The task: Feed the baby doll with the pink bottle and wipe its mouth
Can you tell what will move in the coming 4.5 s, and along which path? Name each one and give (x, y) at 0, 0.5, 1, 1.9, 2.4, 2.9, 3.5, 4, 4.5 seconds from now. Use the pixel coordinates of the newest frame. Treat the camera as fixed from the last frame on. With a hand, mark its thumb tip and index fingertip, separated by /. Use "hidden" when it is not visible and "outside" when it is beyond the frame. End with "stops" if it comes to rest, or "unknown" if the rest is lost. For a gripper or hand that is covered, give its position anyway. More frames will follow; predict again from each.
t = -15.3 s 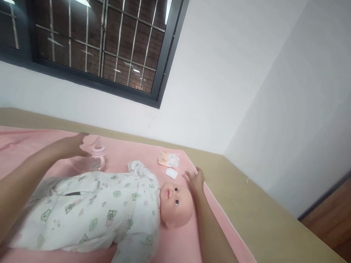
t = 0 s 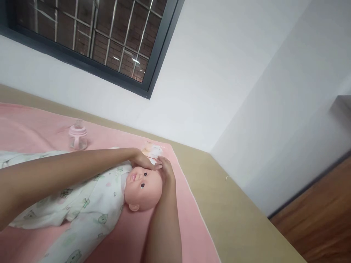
folded white wipe: (154, 161) (152, 163) (148, 160) (134, 152) (121, 172) (126, 176) (126, 175) (127, 170) (129, 168)
left hand: (163, 171)/(155, 180) (155, 140)/(152, 149) (141, 142)/(140, 149) (144, 154)/(146, 143) (131, 173)/(128, 177) (130, 180)/(132, 182) (130, 177)/(130, 179) (129, 172)/(131, 174) (130, 170)/(133, 171)
right hand: (158, 157)/(157, 157) (154, 165)/(154, 162) unknown

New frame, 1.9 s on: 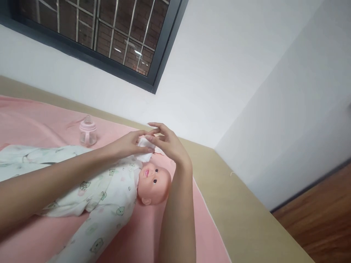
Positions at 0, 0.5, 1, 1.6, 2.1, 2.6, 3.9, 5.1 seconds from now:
folded white wipe: (145, 148) (134, 168) (138, 172) (137, 170) (138, 166) (139, 164) (144, 167) (139, 166)
left hand: (156, 151)/(155, 140) (143, 169)/(140, 173) (142, 175)/(143, 177) (141, 173)/(141, 174) (140, 168)/(142, 170) (141, 166)/(143, 167) (147, 169)/(150, 170) (139, 169)/(143, 172)
right hand: (148, 139)/(149, 125) (161, 142)/(158, 143) (157, 153)/(156, 154) stops

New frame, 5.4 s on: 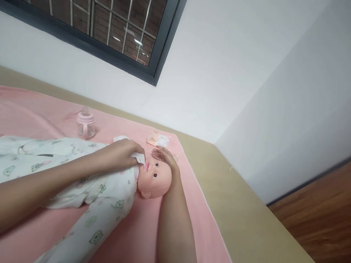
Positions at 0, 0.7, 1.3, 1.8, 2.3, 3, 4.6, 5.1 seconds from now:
folded white wipe: (139, 159) (143, 157) (144, 162) (141, 151) (137, 142) (148, 138) (159, 156) (159, 156)
left hand: (140, 161)/(143, 164) (142, 161)/(148, 161) (141, 165)/(149, 166) (145, 154)/(149, 152) (140, 147)/(143, 132) (132, 147)/(136, 135) (84, 127)/(88, 114) (88, 125)/(88, 115)
right hand: (159, 148)/(157, 148) (159, 149)/(157, 147) (158, 148)/(157, 148) (162, 145)/(159, 144) (149, 145)/(144, 147) (158, 137)/(154, 139) (172, 157)/(177, 149) (171, 158)/(180, 151)

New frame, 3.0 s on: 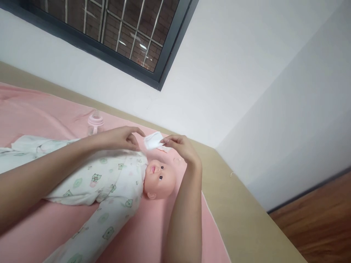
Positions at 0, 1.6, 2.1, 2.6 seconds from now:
pink baby bottle: (95, 124) (96, 125) (96, 125) (112, 118)
folded white wipe: (154, 141) (162, 159) stops
left hand: (141, 149)/(143, 138) (94, 129)/(98, 116) (98, 127)/(97, 118) (114, 122)/(116, 109)
right hand: (165, 141)/(161, 142) (174, 160)/(180, 153) (174, 161)/(182, 155) unknown

